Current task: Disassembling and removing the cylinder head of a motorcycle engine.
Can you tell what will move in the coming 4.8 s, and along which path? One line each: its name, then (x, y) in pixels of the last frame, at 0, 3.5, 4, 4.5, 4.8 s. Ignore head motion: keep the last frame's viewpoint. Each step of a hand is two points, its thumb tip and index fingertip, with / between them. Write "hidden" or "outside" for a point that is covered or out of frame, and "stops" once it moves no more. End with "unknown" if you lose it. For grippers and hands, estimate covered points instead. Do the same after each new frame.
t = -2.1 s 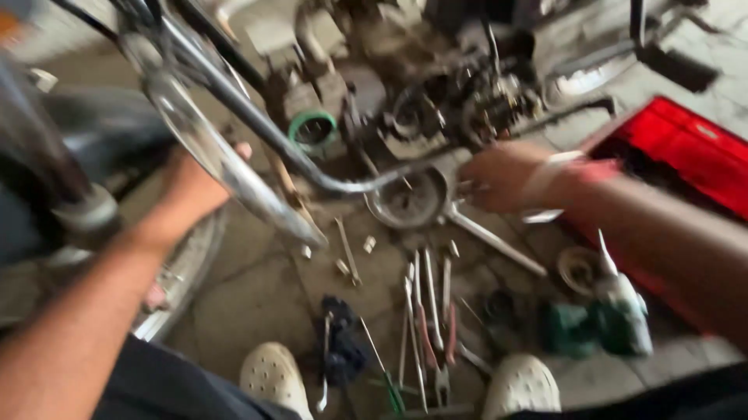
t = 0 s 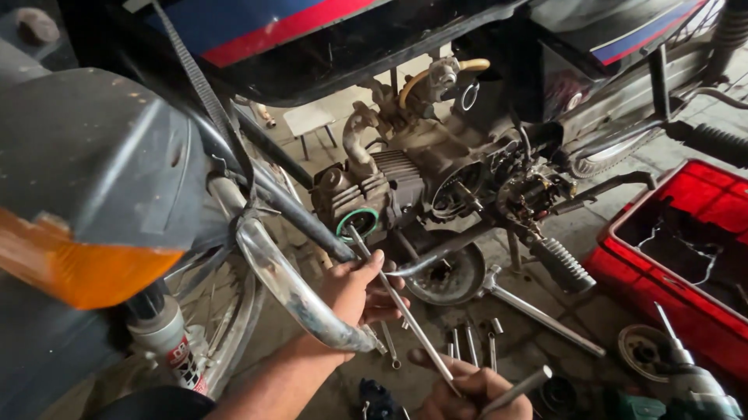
left hand: (378, 254)/(387, 270) (370, 244)/(375, 258) (367, 239)/(374, 252) (368, 237)/(377, 250) (377, 242)/(382, 256)

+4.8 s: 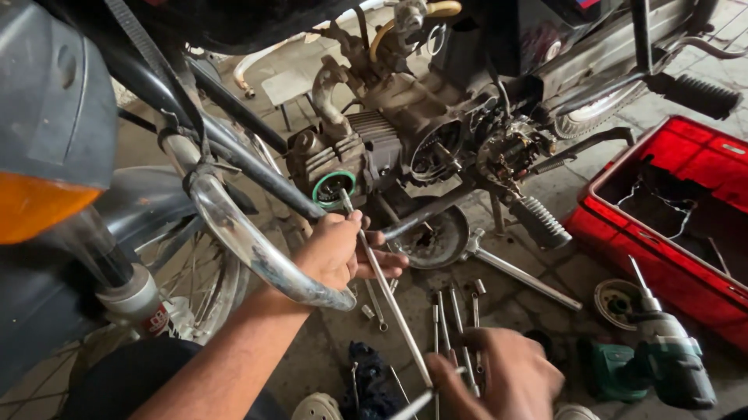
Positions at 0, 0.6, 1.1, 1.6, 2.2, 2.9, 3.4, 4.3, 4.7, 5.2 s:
T-handle socket wrench: (392, 303) (396, 306) (403, 284) (417, 274) (414, 280) (413, 278) (408, 278) (405, 275) (400, 276) (397, 279)
left hand: (357, 209)/(363, 223) (373, 221)/(383, 235) (373, 207)/(385, 223) (382, 213)/(380, 236) (383, 218)/(380, 242) (392, 222)/(380, 237) (381, 224)/(386, 239) (387, 225)/(387, 238) (377, 229)/(378, 235) (378, 220)/(381, 235)
right hand: (442, 352)/(469, 337) (405, 314)/(393, 318) (402, 288)/(397, 301) (419, 268)/(400, 279) (404, 268)/(404, 282) (407, 265)/(406, 280) (410, 289)/(397, 308) (411, 297)/(412, 305) (400, 292)/(379, 292) (387, 293)/(400, 311)

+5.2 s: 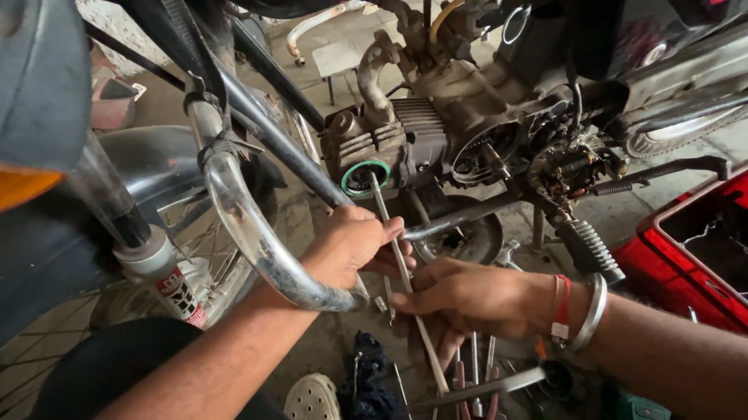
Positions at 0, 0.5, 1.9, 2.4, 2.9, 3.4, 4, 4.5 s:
T-handle socket wrench: (409, 289) (415, 291) (427, 287) stops
left hand: (400, 219)/(400, 237) (405, 225)/(400, 243) (440, 279)/(448, 300) (432, 277)/(444, 289) (430, 281)/(444, 286) (424, 278)/(440, 281) (421, 264)/(440, 273) (419, 255)/(437, 266)
right hand: (396, 305)/(407, 326) (417, 319)/(429, 327) (496, 395)/(517, 380) (484, 397)/(498, 388) (492, 396)/(483, 392) (473, 396)/(500, 372) (495, 384)/(491, 385) (467, 412)/(479, 387)

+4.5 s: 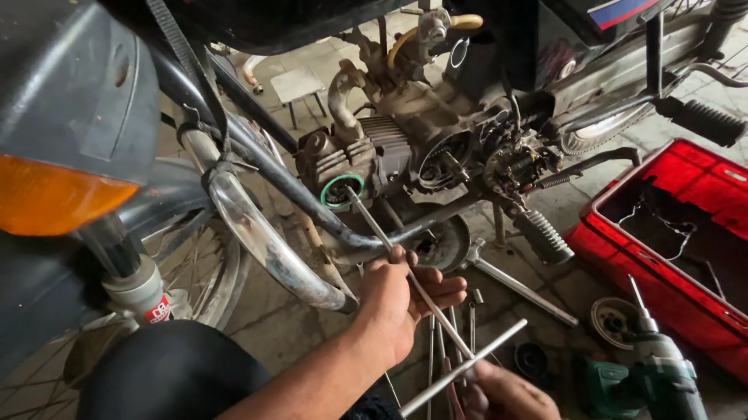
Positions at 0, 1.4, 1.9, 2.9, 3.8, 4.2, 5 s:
T-handle socket wrench: (413, 280) (405, 296) (408, 318) (408, 350) (389, 358) (377, 367) (398, 408)
left hand: (398, 252)/(415, 260) (374, 232)/(391, 248) (387, 240)/(396, 250) (410, 323)/(415, 337) (394, 347)/(390, 374) (381, 358)/(375, 378) unknown

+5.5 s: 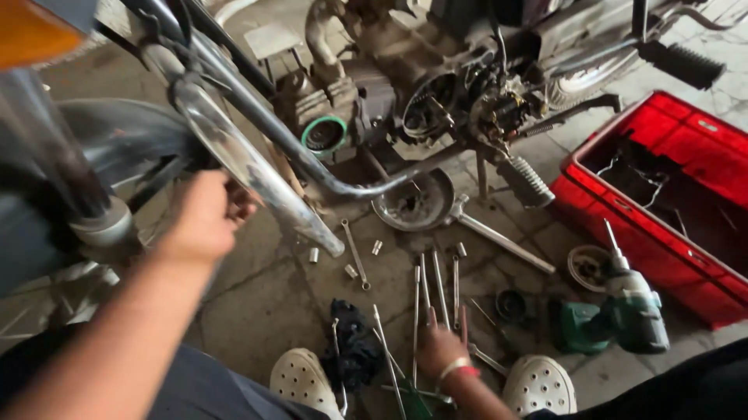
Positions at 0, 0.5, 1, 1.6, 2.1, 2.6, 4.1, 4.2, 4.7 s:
green-handled screwdriver: (404, 379) (404, 379) (507, 326) (369, 168) (367, 154) (368, 141) (374, 154) (375, 157) (362, 154)
left hand: (227, 170)/(238, 176) (223, 163)/(231, 164) (297, 149)/(256, 107) (324, 151)/(283, 85) (322, 147)/(278, 87) stops
right hand: (419, 347)/(426, 343) (416, 347)/(422, 346) (504, 339)/(512, 333) (375, 194)/(384, 190) (370, 181)/(383, 185) (373, 165)/(380, 160) (376, 175)/(387, 177) (375, 178)/(387, 181) (363, 176)/(371, 182)

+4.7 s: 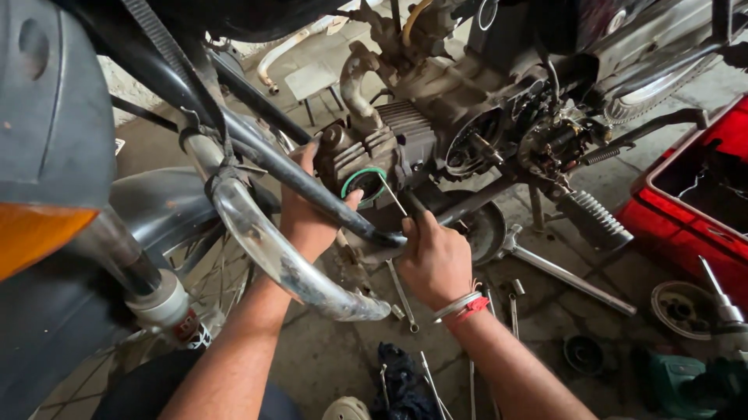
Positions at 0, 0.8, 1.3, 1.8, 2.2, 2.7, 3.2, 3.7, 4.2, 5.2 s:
green-handled screwdriver: (409, 218) (420, 192) (422, 196) (414, 192) (376, 200) (419, 230) (498, 162) (401, 223) (403, 207) (409, 203)
left hand: (359, 196)/(313, 144) (359, 185)/(314, 144) (361, 184)/(318, 147) (356, 183)/(317, 147) (353, 188)/(313, 146) (342, 190)/(305, 152) (356, 202)/(305, 157) (354, 194)/(310, 155) (352, 193)/(309, 149) (350, 187)/(309, 149)
right hand: (408, 223)/(417, 228) (424, 208)/(437, 202) (420, 202)/(437, 211) (403, 203)/(415, 186) (374, 202)/(373, 177) (385, 234)/(389, 230) (450, 194)/(456, 189) (398, 228)/(414, 237) (403, 209)/(412, 211) (401, 204)/(416, 212)

